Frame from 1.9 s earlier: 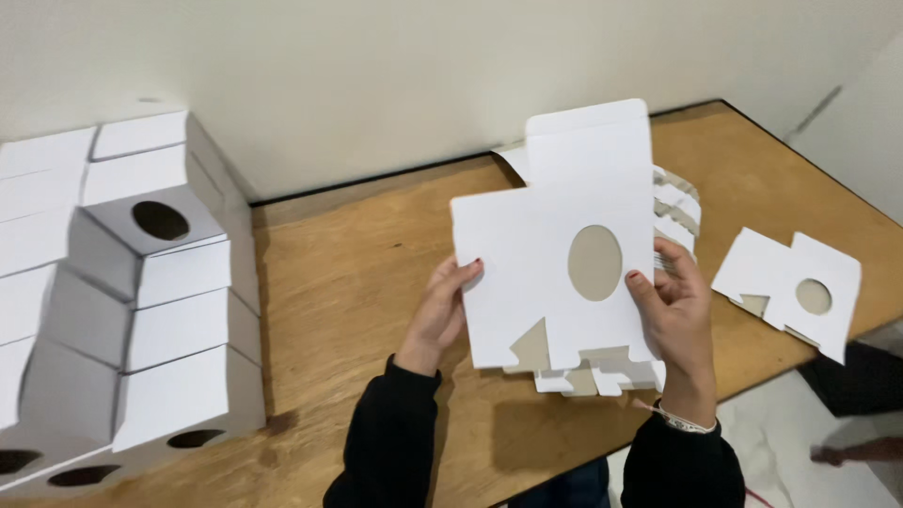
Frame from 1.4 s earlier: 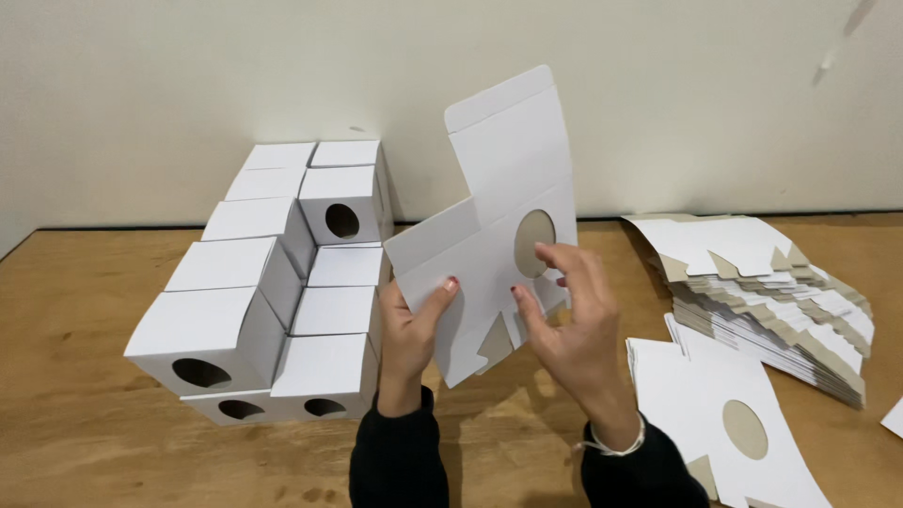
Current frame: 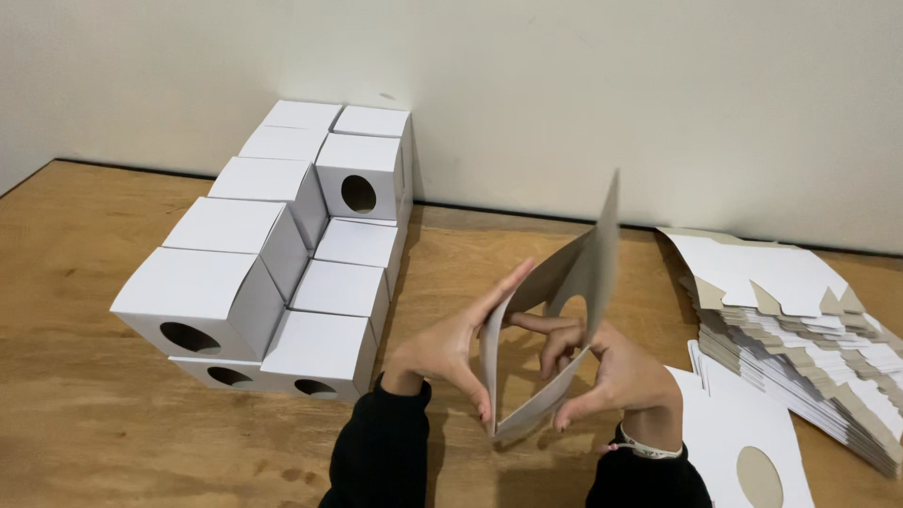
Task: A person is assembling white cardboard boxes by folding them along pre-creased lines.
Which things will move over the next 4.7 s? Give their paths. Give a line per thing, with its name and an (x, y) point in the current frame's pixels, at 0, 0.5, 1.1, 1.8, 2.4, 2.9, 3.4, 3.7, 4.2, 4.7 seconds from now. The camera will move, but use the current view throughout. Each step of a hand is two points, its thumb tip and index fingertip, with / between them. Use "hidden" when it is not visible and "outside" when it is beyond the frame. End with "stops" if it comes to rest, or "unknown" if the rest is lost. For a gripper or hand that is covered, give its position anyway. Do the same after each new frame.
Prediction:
white cardboard box blank with oval window: (547, 332) (541, 283) (544, 283) (531, 290) (533, 288) (544, 297) (512, 272) (516, 268) (519, 276) (526, 296)
left hand: (483, 416)/(528, 260) (517, 332)/(491, 267) (479, 261)/(489, 279) (437, 252)/(451, 279) (440, 252)/(450, 272) (430, 264)/(444, 289) (415, 250)/(424, 278) (407, 252)/(415, 280) (413, 249)/(408, 291) (435, 338)/(442, 332)
right hand: (549, 429)/(548, 380) (572, 327)/(582, 285) (600, 279)/(625, 247) (626, 258)/(609, 273) (629, 258)/(614, 268) (661, 274)/(645, 279) (609, 250)/(597, 279) (618, 260)/(617, 302) (632, 266)/(621, 301) (618, 268)/(621, 269)

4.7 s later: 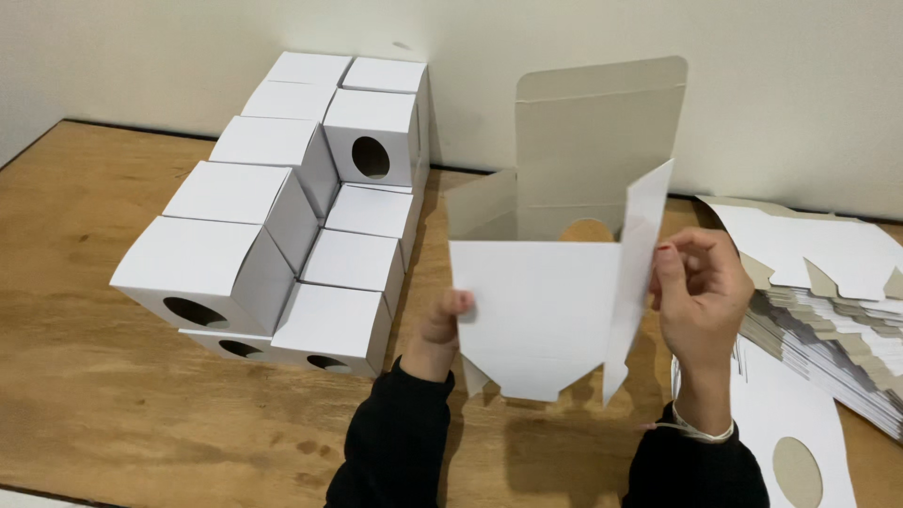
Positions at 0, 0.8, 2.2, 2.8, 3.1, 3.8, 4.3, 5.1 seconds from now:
white cardboard box blank with oval window: (553, 275) (550, 269) (553, 261) (553, 253) (561, 256) (558, 275) (576, 296) (559, 317)
left hand: (452, 317)/(460, 311) (563, 331)/(569, 221) (552, 302)/(522, 232) (545, 300)/(515, 221) (530, 294)/(511, 229) (536, 280)/(529, 243) (554, 286)/(553, 263) (558, 285)/(556, 271)
right hand: (664, 246)/(668, 248) (607, 299)/(599, 283) (574, 304)/(571, 308) (611, 296)/(604, 291) (611, 304)/(605, 304) (565, 338)/(590, 273) (652, 290)/(654, 258) (590, 297)/(585, 298)

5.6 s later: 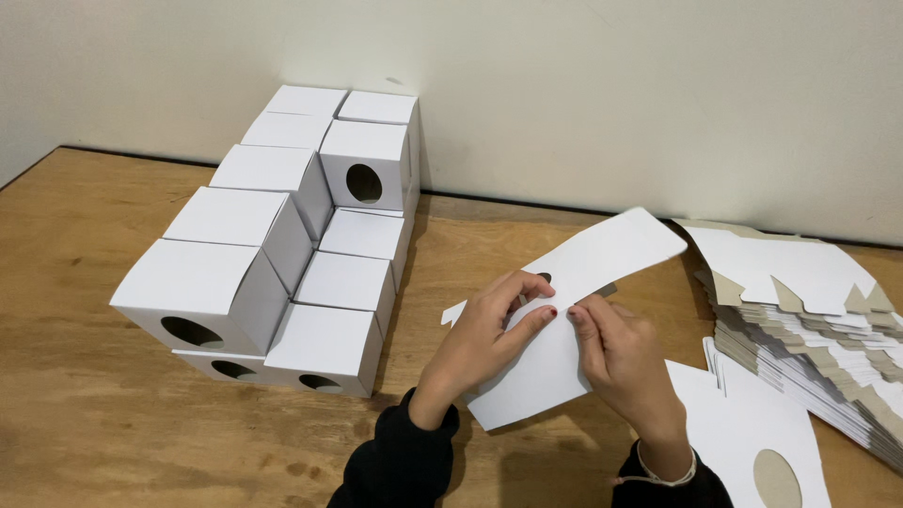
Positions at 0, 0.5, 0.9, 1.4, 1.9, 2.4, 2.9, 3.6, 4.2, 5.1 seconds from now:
white cardboard box blank with oval window: (543, 332) (533, 288) (555, 302) (566, 342) (519, 296) (506, 288) (520, 300) (536, 344) (513, 336) (537, 276)
left hand: (549, 310)/(551, 300) (549, 312)/(542, 289) (535, 300)/(525, 283) (549, 386)/(521, 238) (546, 347)/(524, 246) (532, 313)/(550, 247) (557, 315)/(581, 262) (552, 334)/(545, 317) (518, 318)/(515, 319) (561, 322)/(528, 249)
right hand: (576, 310)/(582, 332) (578, 316)/(587, 321) (609, 311)/(615, 286) (657, 335)/(657, 305) (611, 334)/(663, 320) (542, 319)/(563, 283) (566, 319)/(574, 298) (555, 328)/(557, 339) (562, 339)/(561, 337) (610, 321)/(597, 307)

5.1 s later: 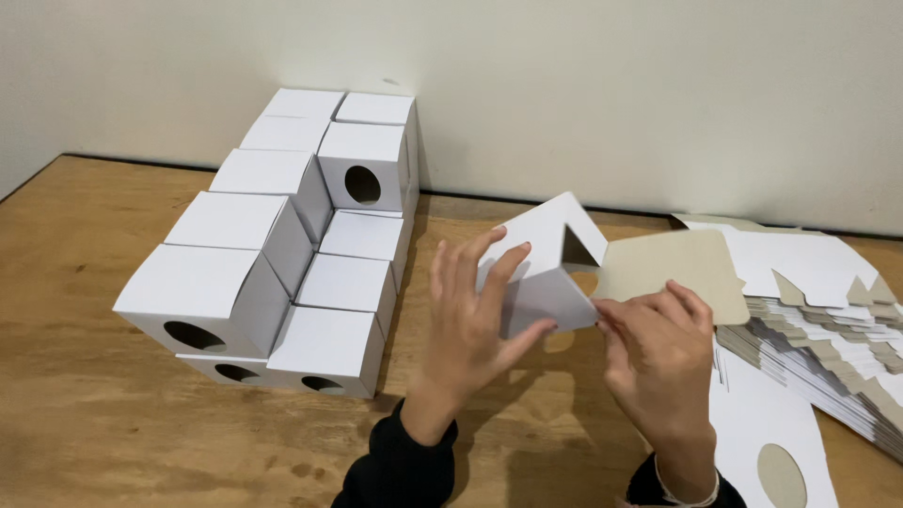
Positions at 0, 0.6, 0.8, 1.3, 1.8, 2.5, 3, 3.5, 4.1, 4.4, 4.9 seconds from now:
white cardboard box blank with oval window: (533, 275) (538, 283) (520, 282) (506, 290) (514, 289) (536, 303) (516, 292) (507, 290) (505, 289) (502, 287) (522, 280)
left hand: (558, 321)/(523, 249) (545, 299)/(574, 272) (512, 311)/(546, 250) (520, 311)/(557, 253) (524, 308)/(569, 289) (548, 324)/(578, 312) (531, 314)/(555, 292) (534, 315)/(547, 282) (529, 333)/(540, 248) (530, 323)/(536, 252) (527, 321)/(548, 267)
right hand: (607, 319)/(594, 306) (578, 335)/(572, 302) (595, 315)/(612, 269) (576, 305)/(564, 289) (605, 284)/(597, 274) (611, 293)/(600, 305) (585, 325)/(586, 334) (578, 330)/(577, 335) (567, 329)/(573, 335) (524, 359)/(600, 244) (617, 312)/(616, 299)

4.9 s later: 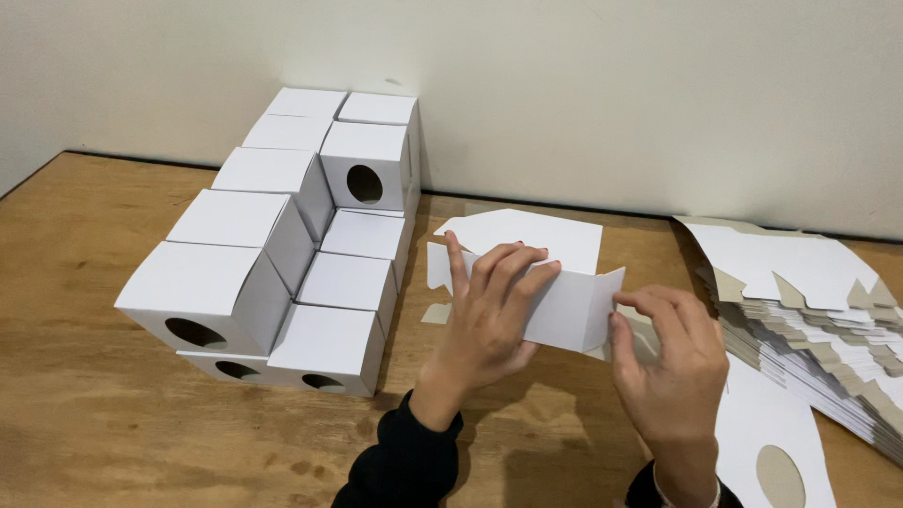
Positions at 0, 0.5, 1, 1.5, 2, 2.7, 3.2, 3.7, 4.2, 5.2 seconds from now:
white cardboard box blank with oval window: (525, 279) (522, 289) (543, 298) (549, 315) (546, 335) (562, 318) (587, 299) (573, 304) (547, 304) (516, 305)
left hand: (530, 320)/(552, 266) (527, 327)/(520, 246) (540, 333)/(499, 229) (543, 343)/(521, 255) (560, 337)/(522, 256) (536, 350)/(546, 354) (556, 325)/(569, 295) (546, 330)/(531, 333) (520, 345)/(509, 352) (508, 342)/(485, 347)
right hand: (620, 313)/(619, 300) (640, 353)/(652, 311) (698, 353)/(757, 264) (641, 362)/(602, 330) (603, 340)/(570, 303) (546, 359)/(558, 337) (560, 346)/(570, 311) (545, 345)/(542, 336) (533, 350)/(544, 351) (582, 323)/(573, 296)

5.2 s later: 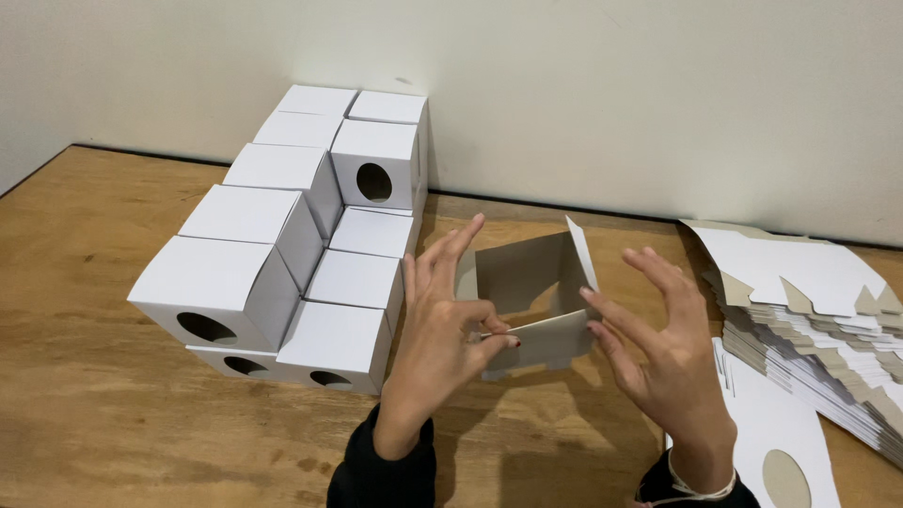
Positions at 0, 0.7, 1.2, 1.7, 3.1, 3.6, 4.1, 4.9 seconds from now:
white cardboard box blank with oval window: (529, 303) (530, 303) (533, 315) (539, 349) (545, 344) (576, 340) (558, 340) (577, 370)
left hand: (521, 340)/(498, 345) (519, 340)/(494, 350) (530, 352)/(502, 354) (510, 382)/(517, 343) (498, 281)/(476, 314) (574, 322)/(578, 287) (556, 315)/(568, 287) (583, 358)/(551, 364)
right hand: (595, 323)/(587, 296) (590, 322)/(589, 317) (598, 324)/(593, 320) (618, 329)/(616, 326) (650, 365)/(645, 337) (623, 353)/(681, 329) (582, 360)/(616, 293) (588, 365)/(609, 346)

